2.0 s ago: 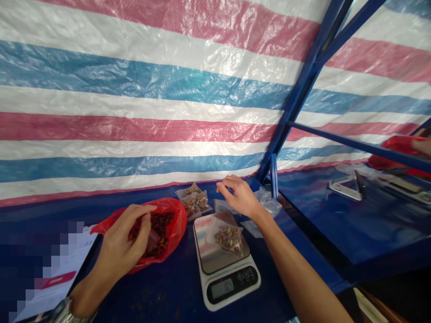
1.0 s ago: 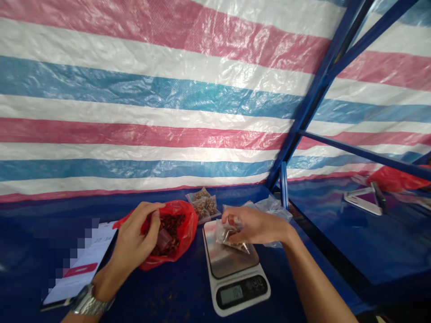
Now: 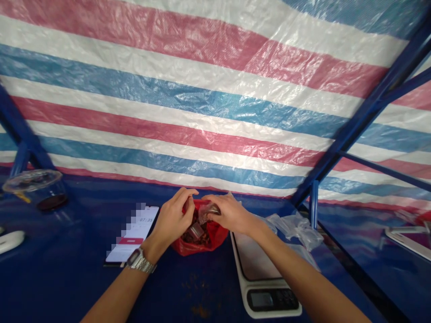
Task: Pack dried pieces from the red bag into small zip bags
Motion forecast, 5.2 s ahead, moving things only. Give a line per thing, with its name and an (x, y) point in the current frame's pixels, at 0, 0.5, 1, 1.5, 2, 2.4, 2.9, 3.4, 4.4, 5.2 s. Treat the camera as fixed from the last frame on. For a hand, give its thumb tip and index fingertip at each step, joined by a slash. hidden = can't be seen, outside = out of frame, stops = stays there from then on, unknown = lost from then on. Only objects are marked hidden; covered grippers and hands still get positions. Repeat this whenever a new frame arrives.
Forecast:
small zip bag of dried pieces: (209, 212) (225, 209) (237, 228) (266, 245) (266, 245) (266, 245) (261, 240) (253, 223) (256, 238) (263, 245)
left hand: (191, 198)/(199, 195) (216, 223)/(215, 198) (222, 219)/(225, 200) (214, 205)/(210, 197) (208, 212)/(214, 207) (206, 210)/(213, 206) (202, 207)/(210, 205) (192, 200)/(200, 199) (190, 200)/(198, 198) (195, 202)/(201, 201)
right hand: (209, 214)/(201, 201) (225, 215)/(222, 200) (242, 217)/(238, 212) (262, 220)/(253, 212) (264, 204)/(259, 206) (258, 222)/(254, 223) (260, 254)/(251, 231) (249, 230)/(245, 222) (252, 240)/(247, 223) (276, 209)/(271, 214)

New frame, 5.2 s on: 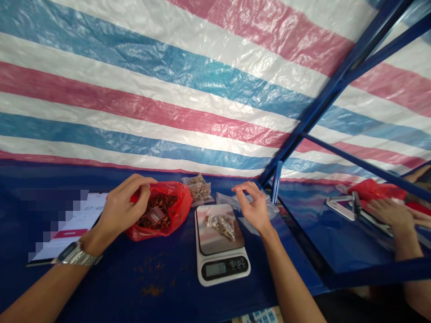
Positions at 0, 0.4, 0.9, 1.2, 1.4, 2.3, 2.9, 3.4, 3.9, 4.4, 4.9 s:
small zip bag of dried pieces: (221, 224) (221, 224) (212, 211) (146, 183) (127, 175) (131, 181) (152, 193) (140, 183) (130, 183) (133, 183) (151, 190)
small clear plastic scoop cup: (156, 215) (156, 215) (156, 215) (156, 215) (156, 215) (154, 204) (160, 186) (168, 201) (168, 198) (167, 196) (160, 183)
left hand: (148, 187)/(157, 185) (149, 186)/(157, 185) (160, 194)/(166, 188) (158, 184)/(162, 179) (143, 174)/(146, 176) (142, 178)/(141, 175) (164, 189)/(164, 184) (150, 179)/(149, 175) (139, 178)/(138, 173) (146, 178)/(143, 175) (163, 189)/(163, 185)
right hand: (237, 189)/(232, 194) (228, 198)/(224, 199) (208, 204)/(207, 196) (162, 181)/(164, 173) (153, 197)/(159, 196) (157, 208)/(151, 205) (165, 184)/(143, 180) (170, 204)/(162, 203) (162, 213)/(154, 210) (166, 201)/(158, 195) (168, 183)/(144, 178)

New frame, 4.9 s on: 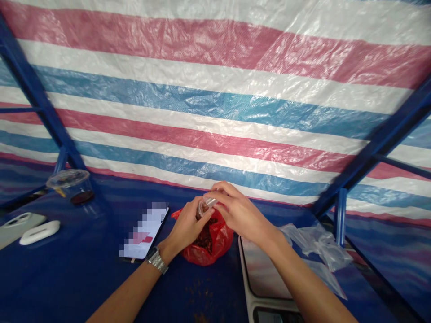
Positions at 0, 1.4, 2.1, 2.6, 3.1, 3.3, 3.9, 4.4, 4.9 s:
small zip bag of dried pieces: (201, 209) (246, 230) (274, 255) (274, 255) (269, 252) (260, 239) (215, 215) (239, 215) (275, 258)
small clear plastic scoop cup: (209, 204) (205, 228) stops
right hand: (218, 205)/(201, 199) (252, 231)/(244, 224) (277, 207)/(272, 209) (274, 213)/(269, 215) (269, 261)/(263, 247) (262, 246)/(255, 235) (218, 217)/(212, 219) (237, 220)/(232, 208) (279, 246)/(264, 223)

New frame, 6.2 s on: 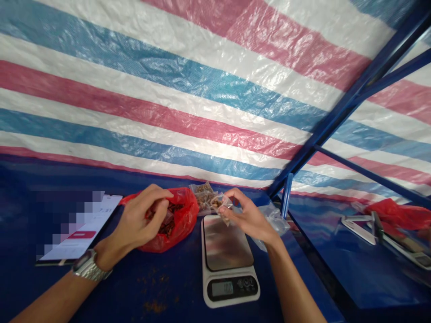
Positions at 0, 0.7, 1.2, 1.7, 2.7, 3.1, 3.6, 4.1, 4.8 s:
small zip bag of dried pieces: (221, 206) (188, 219) (187, 223) (189, 226) (194, 225) (204, 218) (220, 188) stops
small clear zip bag: (238, 211) (238, 211) (238, 211) (238, 211) (238, 211) (238, 211) (238, 211) (233, 210) (199, 213)
left hand: (164, 203)/(172, 200) (178, 213)/(194, 207) (181, 210)/(192, 218) (186, 216)/(195, 222) (189, 216)/(190, 221) (186, 216)/(192, 211) (176, 212)/(186, 199) (177, 212)/(188, 202) (195, 230)/(192, 196)
right hand: (218, 211)/(221, 208) (200, 213)/(197, 210) (200, 211)/(197, 217) (198, 213)/(197, 220) (198, 212)/(196, 216) (210, 205)/(207, 209) (233, 197)/(227, 193) (239, 215)/(218, 205) (201, 215)/(196, 218)

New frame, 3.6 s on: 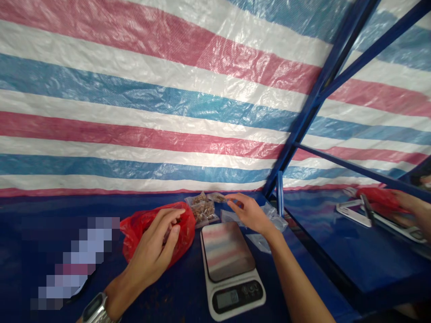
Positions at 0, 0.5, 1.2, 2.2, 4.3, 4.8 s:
small clear plastic scoop cup: hidden hidden hidden (167, 229) (179, 224) (187, 219)
red plastic bag of dried pieces: (157, 233) (157, 233) (157, 233) (157, 233) (158, 236) (166, 221)
small clear zip bag: (230, 217) (230, 218) (186, 227) (146, 219) (132, 246) (108, 221)
left hand: (175, 228)/(183, 214) (176, 228)/(185, 217) (195, 243)/(188, 210) (149, 224)/(151, 228) (142, 259)/(159, 237) (134, 215)/(137, 220)
right hand: (229, 205)/(224, 201) (239, 222)/(217, 215) (198, 227)/(193, 231) (170, 234)/(167, 228) (185, 229)/(178, 225) (193, 221)/(190, 222)

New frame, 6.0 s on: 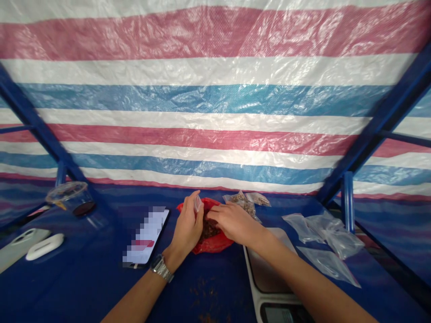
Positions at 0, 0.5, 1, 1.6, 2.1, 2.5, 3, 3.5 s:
small clear plastic scoop cup: (211, 220) (210, 221) (221, 219) (225, 210) (223, 208) (214, 207) (213, 232) (209, 228)
small clear zip bag: (197, 205) (183, 205) (182, 250) (201, 209) (210, 213) (209, 213) (187, 198) (190, 207)
left hand: (200, 204)/(199, 192) (183, 196)/(183, 190) (170, 256)/(191, 240) (206, 217)/(207, 198) (221, 218)/(219, 200) (219, 216)/(220, 202) (190, 191)/(194, 190) (198, 200)/(197, 208)
right hand: (216, 222)/(209, 222) (208, 227)/(203, 221) (221, 228)/(216, 221) (226, 216)/(224, 211) (227, 213)/(216, 208) (223, 204)/(204, 200) (216, 236)/(210, 232) (210, 232)/(205, 225)

